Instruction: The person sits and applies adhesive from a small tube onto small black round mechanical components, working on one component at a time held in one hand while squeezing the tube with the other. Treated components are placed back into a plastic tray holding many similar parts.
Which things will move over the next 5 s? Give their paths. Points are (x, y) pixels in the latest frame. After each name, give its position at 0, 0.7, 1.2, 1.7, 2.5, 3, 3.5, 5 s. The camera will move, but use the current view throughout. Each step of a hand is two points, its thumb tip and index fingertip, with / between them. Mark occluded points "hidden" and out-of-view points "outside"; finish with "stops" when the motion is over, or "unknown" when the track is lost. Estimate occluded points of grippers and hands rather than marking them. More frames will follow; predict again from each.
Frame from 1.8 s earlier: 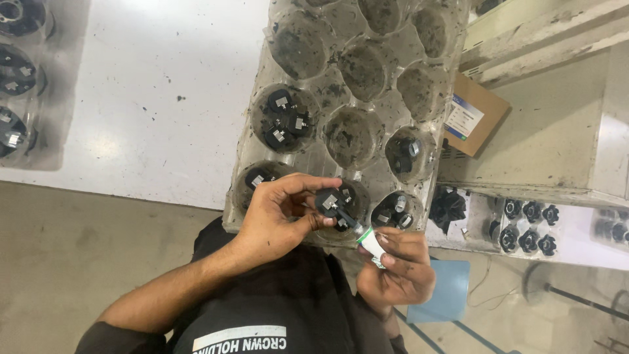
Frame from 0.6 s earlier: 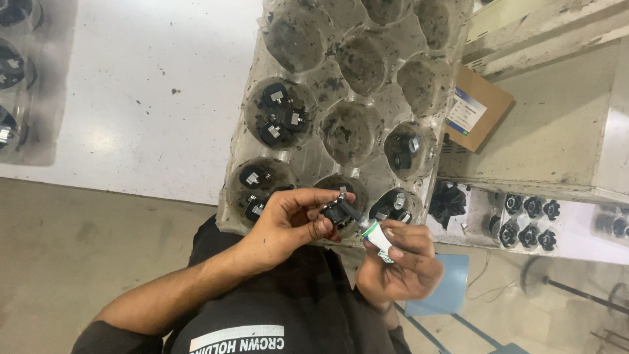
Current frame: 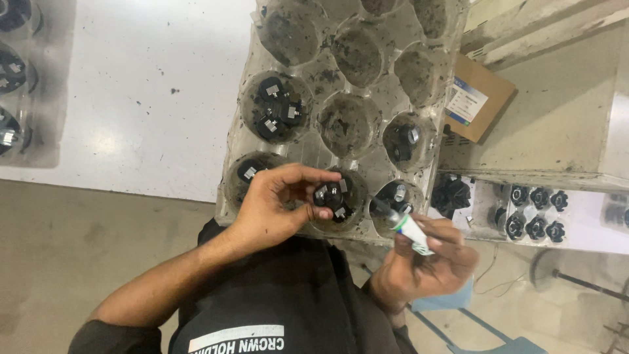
white and green adhesive tube: (411, 231) (431, 235) (435, 242) (427, 259) (365, 268) (353, 264) (357, 264) (360, 237)
black round component: (343, 185) (343, 185) (345, 197) (348, 214) (313, 215) (317, 217) (318, 214) (327, 211)
left hand: (330, 210)/(339, 179) (327, 205)/(321, 190) (363, 199)/(338, 188) (351, 241)/(349, 205) (305, 238)/(310, 205) (292, 239)/(314, 209) (298, 236)/(318, 204) (308, 219)/(328, 196)
right hand: (404, 229)/(438, 242) (424, 234)/(458, 249) (425, 241)/(461, 254) (424, 260)/(458, 269) (354, 263)/(384, 271) (342, 258)/(368, 268) (348, 259)/(372, 269) (352, 233)/(378, 244)

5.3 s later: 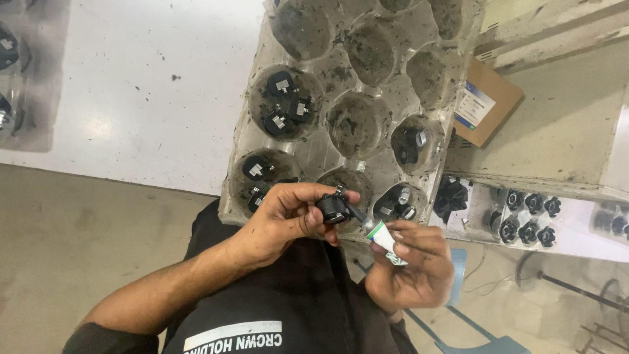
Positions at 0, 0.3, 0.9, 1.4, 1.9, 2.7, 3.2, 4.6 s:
white and green adhesive tube: (383, 240) (435, 251) (459, 262) (467, 277) (465, 278) (535, 305) (557, 295) (536, 322)
black round component: (334, 207) (332, 201) (351, 157) hidden hidden (350, 184) stops
black round component: (384, 208) (384, 208) (384, 208) (384, 208) (384, 208) (399, 230) (410, 245) (451, 264)
left hand: (319, 215)/(342, 193) (335, 225)/(343, 182) (359, 173)/(370, 143) (370, 171)/(365, 169) (372, 180)/(366, 179) (427, 240)/(432, 226) (467, 281)/(473, 268) (494, 305)/(510, 285)
right hand: (376, 240)/(404, 248) (432, 253)/(460, 262) (460, 267)/(483, 274) (469, 279)/(485, 292) (466, 278)/(484, 292) (534, 306)/(552, 314) (565, 304)/(576, 298) (525, 316)/(557, 331)

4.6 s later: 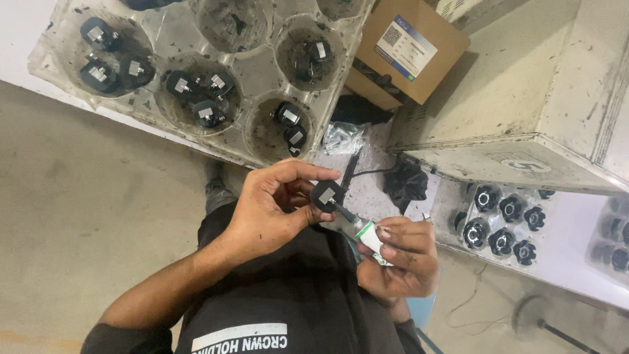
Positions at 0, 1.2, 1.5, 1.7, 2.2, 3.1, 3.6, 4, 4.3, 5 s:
white and green adhesive tube: (370, 237) (367, 239) (385, 232) (380, 238) (378, 228) (419, 221) (407, 213) (410, 208) (409, 206) (418, 205)
black round component: (326, 196) (331, 198) (334, 204) (340, 204) (340, 202) (257, 120) (261, 126) stops
black round component: (295, 136) (295, 136) (295, 136) (295, 136) (295, 136) (295, 136) (295, 136) (295, 136) (297, 137) (263, 157)
left hand: (319, 209)/(335, 177) (327, 218)/(335, 184) (323, 223)/(332, 188) (330, 224)/(345, 191) (328, 216)/(342, 189) (263, 135)/(263, 97) (259, 147)/(254, 124) (269, 145)/(261, 118) (287, 139)/(292, 132) (278, 171)/(245, 146)
right hand: (361, 232)/(388, 247) (360, 234)/(386, 247) (382, 229)/(406, 241) (376, 233)/(404, 249) (371, 223)/(398, 237) (414, 217)/(441, 228) (399, 211)/(428, 219) (402, 204)/(430, 213) (400, 205)/(429, 211) (416, 209)/(440, 207)

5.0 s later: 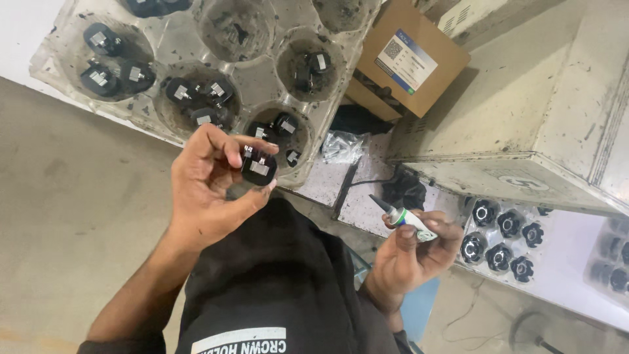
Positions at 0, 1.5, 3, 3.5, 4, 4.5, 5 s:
white and green adhesive tube: (410, 222) (338, 228) (353, 228) (390, 228) (380, 229) (417, 261) (507, 305)
black round component: (258, 166) (306, 191) (323, 204) (299, 188) (285, 154) (291, 157) (291, 157)
left hand: (270, 184)/(237, 158) (297, 202)/(300, 164) (304, 212)/(320, 184) (293, 196)/(296, 162) (267, 164)/(281, 146) (282, 158)/(300, 138) (416, 235)/(423, 225)
right hand: (408, 226)/(432, 225) (328, 221)/(354, 234) (343, 222)/(370, 236) (378, 222)/(410, 235) (371, 227)/(404, 237) (413, 255)/(432, 275) (506, 302)/(517, 316)

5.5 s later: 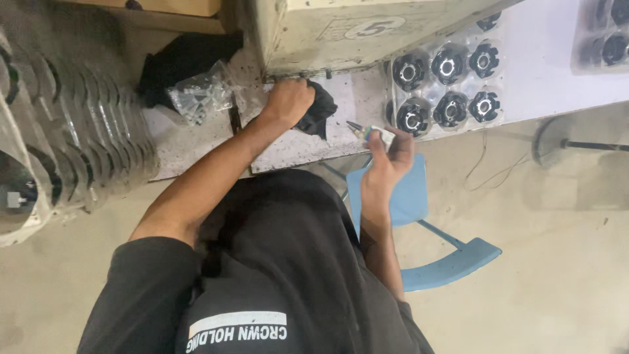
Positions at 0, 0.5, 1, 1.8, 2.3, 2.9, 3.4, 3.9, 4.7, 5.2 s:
white and green adhesive tube: (379, 137) (344, 107) (302, 115) (282, 149) (287, 151) (282, 153) (282, 152) (283, 165) stops
crumpled black rag: (316, 108) (300, 109) (287, 120) (287, 133) (289, 132) (288, 133) (289, 133) (291, 134) stops
left hand: (317, 84)/(315, 86) (301, 91)/(301, 76) (285, 100)/(288, 90) (261, 134)/(265, 122) (267, 133)/(267, 124) (261, 135)/(261, 126) (261, 138)/(261, 130) (260, 142)/(261, 134) (253, 155)/(260, 146) (257, 153)/(255, 145)
right hand: (374, 125)/(386, 122) (334, 74)/(340, 71) (279, 84)/(286, 83) (274, 152)/(278, 147) (273, 158)/(273, 154) (277, 147)/(278, 159) (272, 157)/(274, 166) (281, 156)/(273, 174) (287, 170)/(286, 177) (290, 171)/(283, 175)

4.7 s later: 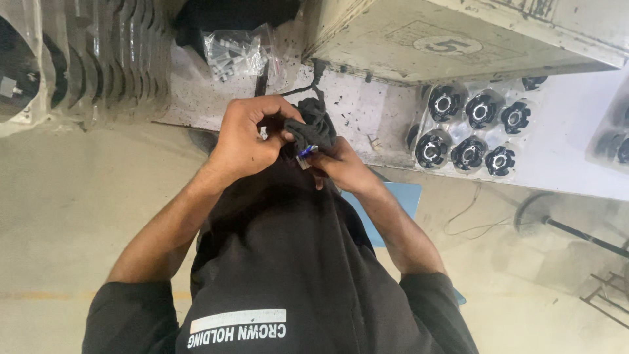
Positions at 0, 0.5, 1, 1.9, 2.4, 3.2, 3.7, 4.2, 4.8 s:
white and green adhesive tube: (307, 154) (311, 152) (316, 146) (326, 137) (350, 128) (276, 101) (83, 45) (12, 45) outside
crumpled black rag: (312, 127) (309, 126) (307, 115) (305, 123) (300, 114) (289, 107) stops
left hand: (285, 129)/(296, 123) (290, 129)/(293, 120) (289, 127)/(293, 120) (292, 121)/(296, 113) (286, 78)/(288, 83) outside outside outside outside
right hand: (309, 157)/(304, 164) (314, 159)/(304, 161) (324, 138)/(318, 135) (332, 141)/(338, 134) (358, 131)/(356, 123) (288, 103)/(290, 88) (95, 49)/(99, 29) (16, 42)/(24, 25) outside

